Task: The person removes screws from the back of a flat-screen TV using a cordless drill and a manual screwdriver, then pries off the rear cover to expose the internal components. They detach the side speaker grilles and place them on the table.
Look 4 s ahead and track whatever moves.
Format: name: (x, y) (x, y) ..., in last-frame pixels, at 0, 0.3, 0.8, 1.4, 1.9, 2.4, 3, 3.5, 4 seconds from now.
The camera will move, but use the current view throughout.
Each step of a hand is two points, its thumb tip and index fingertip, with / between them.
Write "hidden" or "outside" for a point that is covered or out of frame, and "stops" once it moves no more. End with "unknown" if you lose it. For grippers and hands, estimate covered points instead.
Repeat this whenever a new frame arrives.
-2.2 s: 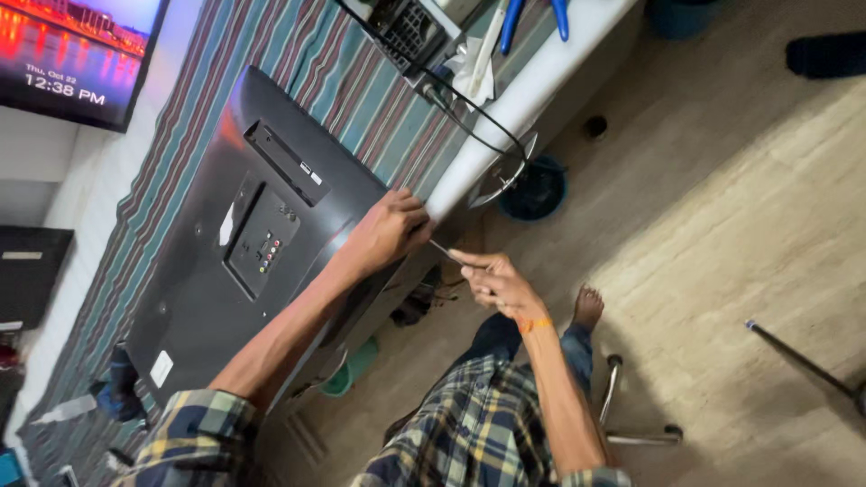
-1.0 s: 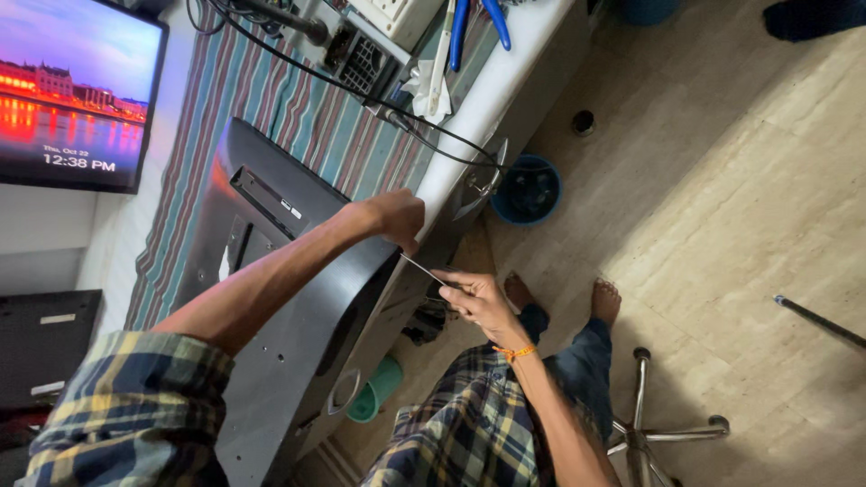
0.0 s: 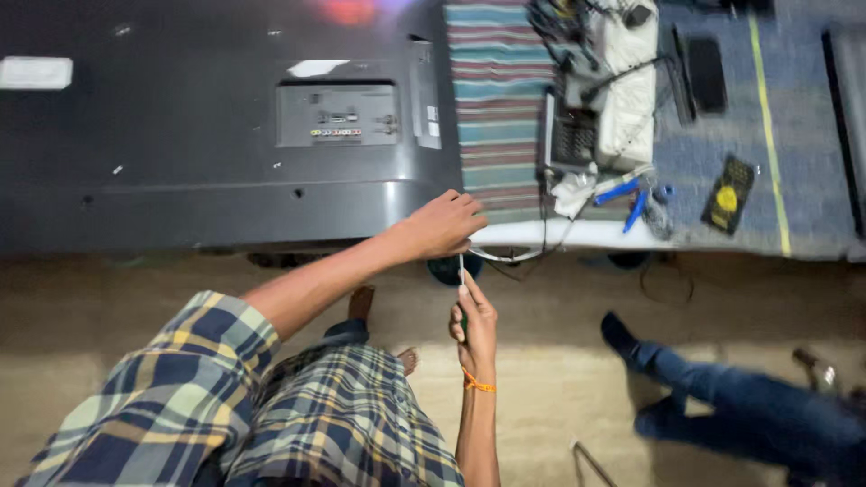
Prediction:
green-handled screwdriver: (463, 287) (479, 264) (503, 254) (521, 311) (260, 338) (147, 307) (47, 304) (21, 306) (55, 293)
left hand: (465, 243)/(473, 227) (401, 233)/(394, 210) (299, 292)/(296, 287) (263, 290)/(264, 289) (47, 293)/(26, 281) (44, 255)/outside unknown
right hand: (461, 290)/(461, 271) (478, 274)/(476, 256) (506, 244)/(497, 245) (523, 320)/(510, 296) (271, 358)/(267, 338) (154, 323)/(158, 309) (34, 323)/(56, 308) (7, 323)/(31, 307) (44, 306)/(67, 284)

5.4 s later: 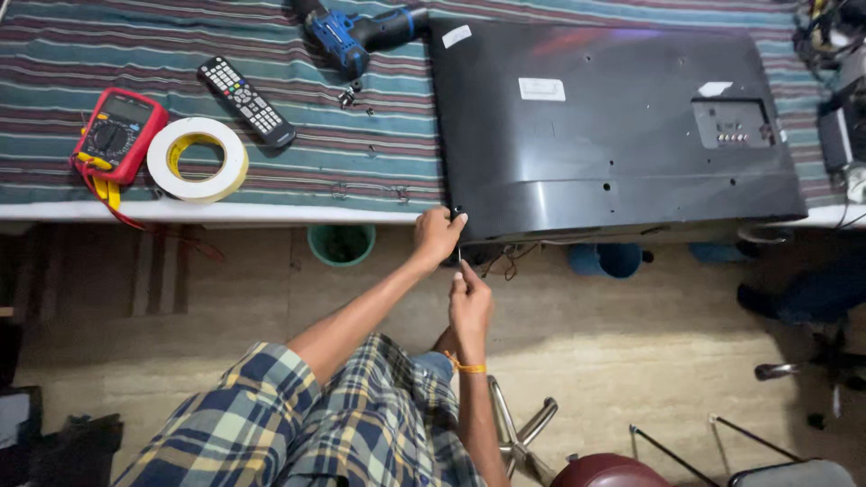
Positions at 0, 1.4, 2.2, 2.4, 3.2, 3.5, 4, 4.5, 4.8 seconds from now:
green-handled screwdriver: (460, 264) (490, 256) (642, 246) (625, 245) (622, 258) (652, 271) (692, 242) (704, 242) (706, 233)
black TV rear cover: (616, 129) (616, 129) (593, 136) (586, 137) (640, 121) (641, 125) (672, 140) (676, 145) (667, 138)
flat-screen TV body: (616, 133) (616, 133) (596, 141) (592, 142) (659, 126) (673, 132) (729, 155) (747, 162) (740, 156)
left hand: (469, 210)/(451, 221) (490, 201)/(466, 224) (375, 190)/(365, 206) (356, 189)/(347, 207) (603, 230)/(603, 230) (578, 214)/(580, 219) (598, 200)/(579, 206) (602, 198)/(579, 202) (598, 197)/(567, 199)
right hand: (456, 275)/(460, 261) (493, 276)/(494, 266) (658, 221)/(649, 227) (640, 225)/(630, 222) (636, 241)/(629, 226) (662, 265)/(647, 260) (699, 253)/(693, 245) (705, 250)/(711, 240) (705, 246)/(716, 234)

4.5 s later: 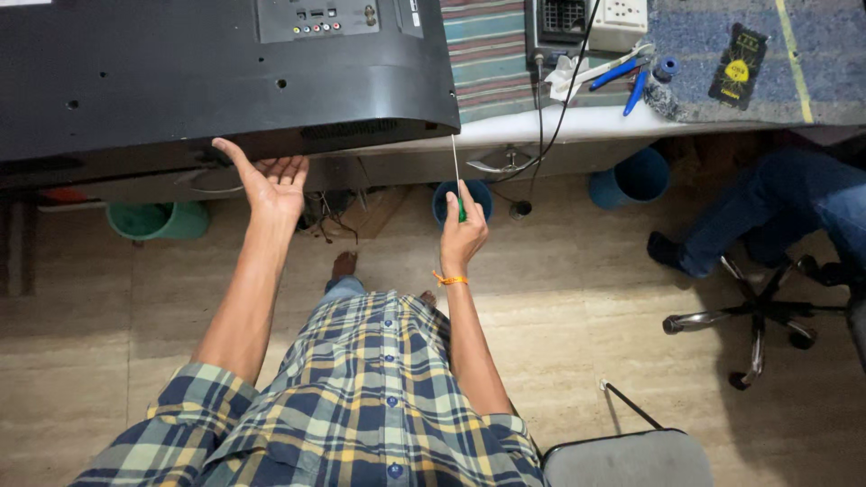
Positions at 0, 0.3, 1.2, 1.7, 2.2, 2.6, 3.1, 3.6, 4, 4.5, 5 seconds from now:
green-handled screwdriver: (459, 187) (456, 175) (455, 160) (463, 176) (478, 165) (481, 157) (526, 176) (510, 55) (485, 52) stops
black TV rear cover: (176, 54) (179, 48) (201, 38) (202, 50) (179, 43) (163, 27) outside outside outside outside outside
flat-screen TV body: (176, 61) (177, 56) (195, 46) (199, 62) (186, 59) (201, 56) stops
left hand: (213, 140)/(272, 150) (213, 139)/(270, 148) (198, 135)/(249, 122) (213, 164)/(258, 152) (227, 170)/(267, 158) (221, 157)/(258, 147) (135, 22)/(193, 9) outside outside outside (50, 135)/(72, 144)
right hand: (450, 196)/(462, 183) (447, 191)/(459, 175) (444, 179)/(456, 158) (459, 187)/(464, 169) (477, 186)/(481, 178) (492, 171)/(494, 166) (524, 187)/(528, 175) (512, 78)/(519, 52) outside outside outside

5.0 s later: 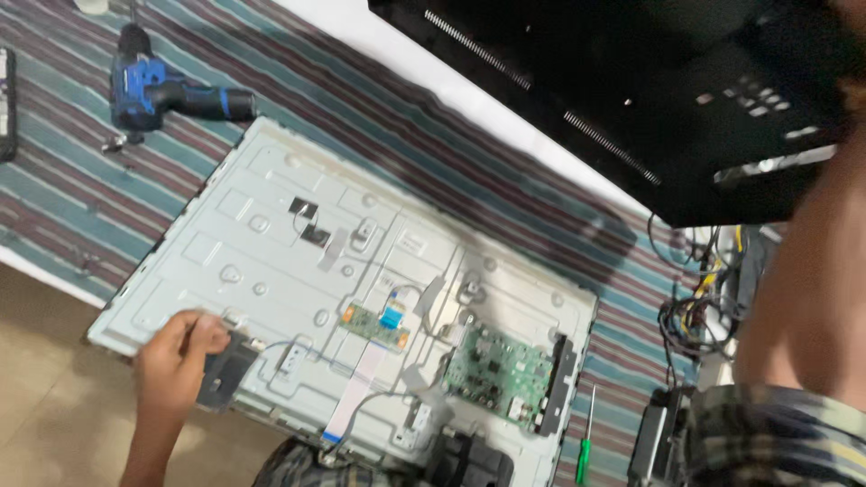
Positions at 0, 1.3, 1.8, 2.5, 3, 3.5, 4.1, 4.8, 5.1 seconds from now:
black TV rear cover: (649, 81) (596, 135) (540, 200) (540, 200) (540, 200) (540, 200) (540, 200) hidden hidden
left hand: (207, 320)/(214, 323) (236, 375)/(241, 371) (291, 332)/(290, 327) (314, 455)/(320, 440) (317, 452)/(319, 434) (263, 334)/(265, 320) (300, 335)/(306, 324) (293, 345)/(293, 340) (305, 333)/(301, 337)
right hand: (799, 41)/(802, 4) (648, 128)/(650, 110) (486, 392)/(487, 371) (327, 460)/(360, 453) (354, 472)/(368, 458) (306, 371)/(307, 344) (296, 348)/(307, 335) (288, 357)/(302, 350) (293, 353)/(311, 334)

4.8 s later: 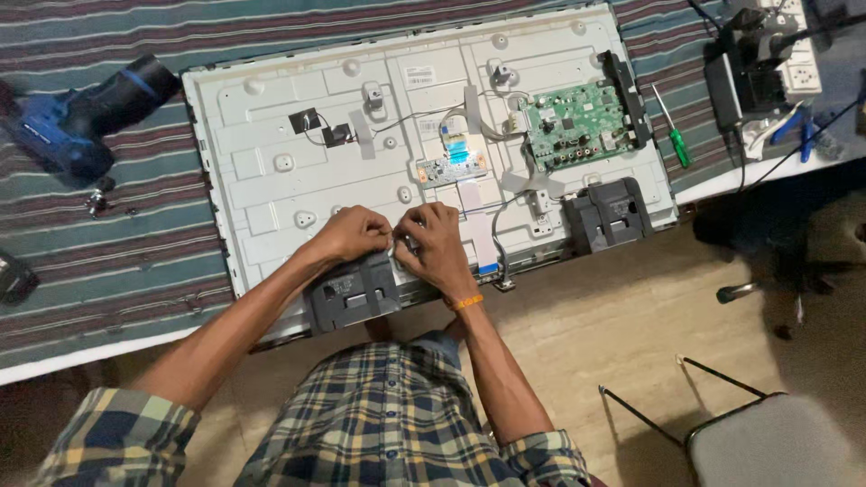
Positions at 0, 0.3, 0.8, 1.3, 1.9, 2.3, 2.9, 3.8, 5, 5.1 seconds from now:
left hand: (388, 245)/(383, 243) (391, 223)/(389, 230) (507, 203)/(497, 200) (551, 194)/(540, 192) (550, 198)/(543, 201) (547, 184)/(536, 187) (400, 258)/(344, 221) (402, 291)/(337, 247) (394, 297)/(333, 238) (388, 345)/(359, 243)
right hand: (397, 246)/(402, 232) (398, 238)/(399, 213) (563, 203)/(569, 192) (595, 187)/(600, 181) (590, 188)/(593, 184) (587, 189)/(593, 177) (560, 233)/(592, 175) (564, 259)/(591, 179) (606, 237)/(567, 176) (606, 240)/(566, 177)

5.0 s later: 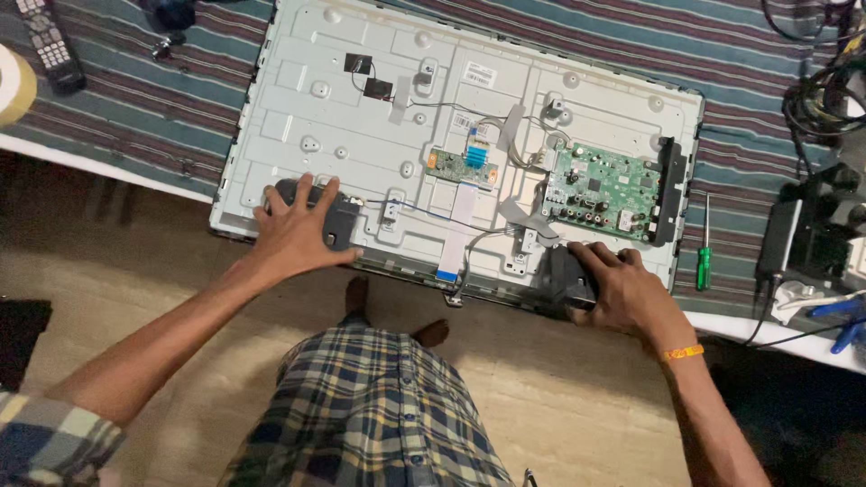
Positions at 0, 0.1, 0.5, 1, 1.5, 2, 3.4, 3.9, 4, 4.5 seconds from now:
black speaker box: (314, 216) (314, 216) (315, 220) (316, 208) (309, 165) (318, 116) (120, 144) (94, 147) stops
black speaker box: (582, 276) (582, 276) (582, 276) (580, 280) (577, 278) (581, 282) (92, 119) (68, 123) stops
left hand: (355, 262)/(334, 183) (326, 298)/(350, 197) (308, 270)/(351, 203) (318, 239)/(358, 176) (323, 195)/(339, 184) (335, 123)/(347, 118) (65, 147)/(102, 147) (28, 188)/(34, 181) (31, 174)/(42, 161) (300, 176)/(297, 171)
right hand: (576, 317)/(570, 241) (575, 320)/(570, 241) (567, 321)/(572, 245) (573, 321)/(572, 241) (588, 316)/(584, 244) (579, 321)/(581, 246) (265, 216)/(273, 190) (402, 222)/(407, 206) (445, 218)/(448, 205) (513, 233)/(513, 221)

